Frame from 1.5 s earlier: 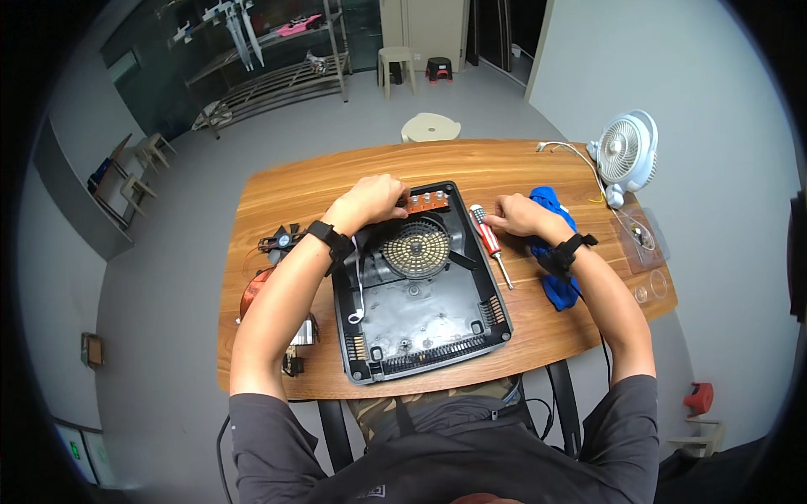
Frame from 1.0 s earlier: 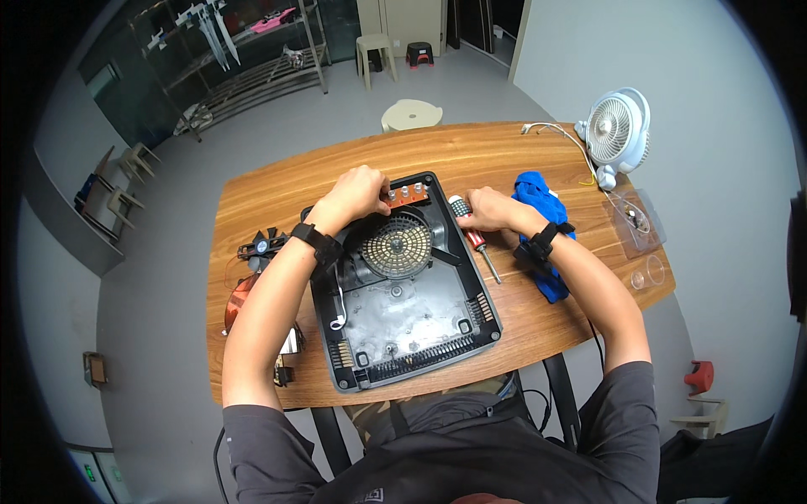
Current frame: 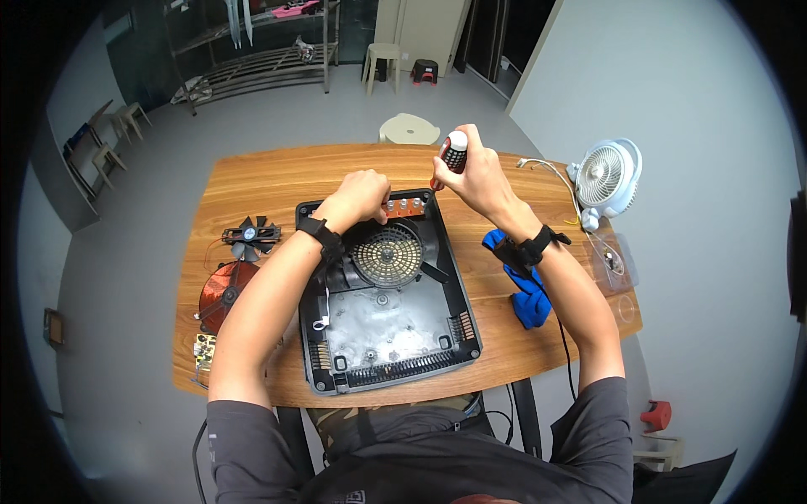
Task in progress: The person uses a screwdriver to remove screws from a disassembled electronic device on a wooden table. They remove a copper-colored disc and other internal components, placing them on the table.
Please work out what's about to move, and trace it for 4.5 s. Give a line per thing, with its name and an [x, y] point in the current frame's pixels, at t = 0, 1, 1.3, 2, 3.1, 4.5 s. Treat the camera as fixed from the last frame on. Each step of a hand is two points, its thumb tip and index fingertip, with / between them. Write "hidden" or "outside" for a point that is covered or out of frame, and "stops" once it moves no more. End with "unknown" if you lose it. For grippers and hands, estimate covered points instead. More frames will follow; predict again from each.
right hand: [435, 160]/[452, 142] [433, 158]/[451, 141] [425, 158]/[441, 136] [431, 146]/[449, 146] [422, 147]/[428, 143] [425, 147]/[429, 140]

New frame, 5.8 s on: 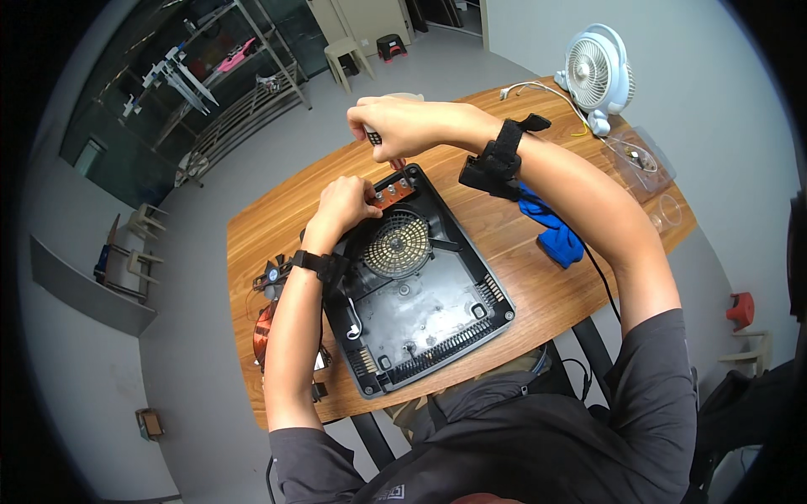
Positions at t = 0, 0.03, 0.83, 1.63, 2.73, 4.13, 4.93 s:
red and black screwdriver: [393, 159] [394, 158] [397, 153] [398, 155] [398, 154] [392, 148] [307, 188]
left hand: [377, 216]/[369, 199] [377, 216]/[369, 199] [376, 214]/[369, 198] [378, 215]/[369, 200] [376, 215]/[369, 199] [377, 214]/[369, 199] [326, 224]/[323, 220]
right hand: [372, 151]/[368, 137] [373, 149]/[368, 135] [382, 135]/[377, 112] [381, 139]/[376, 116] [389, 136]/[380, 112] [381, 129]/[374, 105] [297, 176]/[286, 146]

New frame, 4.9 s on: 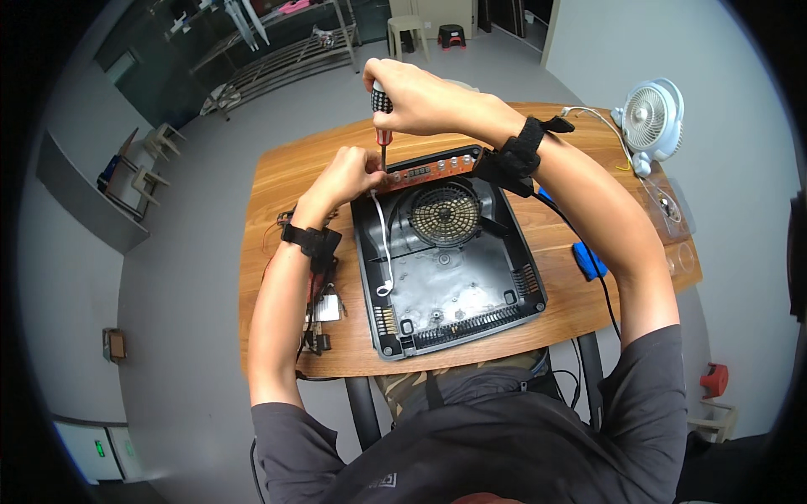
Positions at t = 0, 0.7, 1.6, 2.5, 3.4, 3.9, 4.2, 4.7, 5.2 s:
red and black screwdriver: [383, 132] [417, 124] [481, 115] [460, 119] [458, 118] [456, 119] [455, 121] stops
left hand: [377, 176]/[374, 172] [328, 190]/[327, 187] [476, 131]/[475, 115] [466, 125]/[462, 122] [462, 125]/[456, 119] stops
right hand: [378, 117]/[375, 86] [416, 107]/[420, 82] [474, 98]/[482, 77] [452, 104]/[458, 80] [451, 106]/[453, 81] [443, 96]/[452, 86] stops

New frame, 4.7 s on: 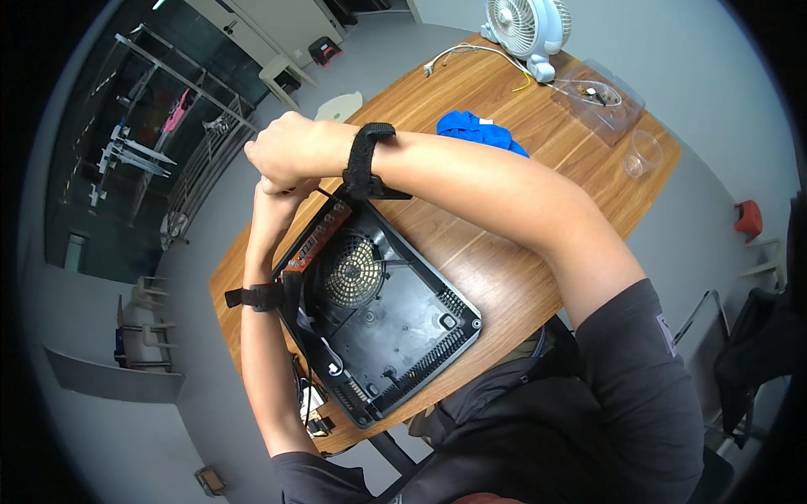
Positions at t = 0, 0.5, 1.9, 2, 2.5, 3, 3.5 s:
right hand: [272, 179]/[282, 164] [274, 175]/[282, 159] [275, 178]/[273, 142] [277, 174]/[275, 139] [266, 177]/[275, 152] [277, 178]/[278, 144] [279, 177]/[282, 138]

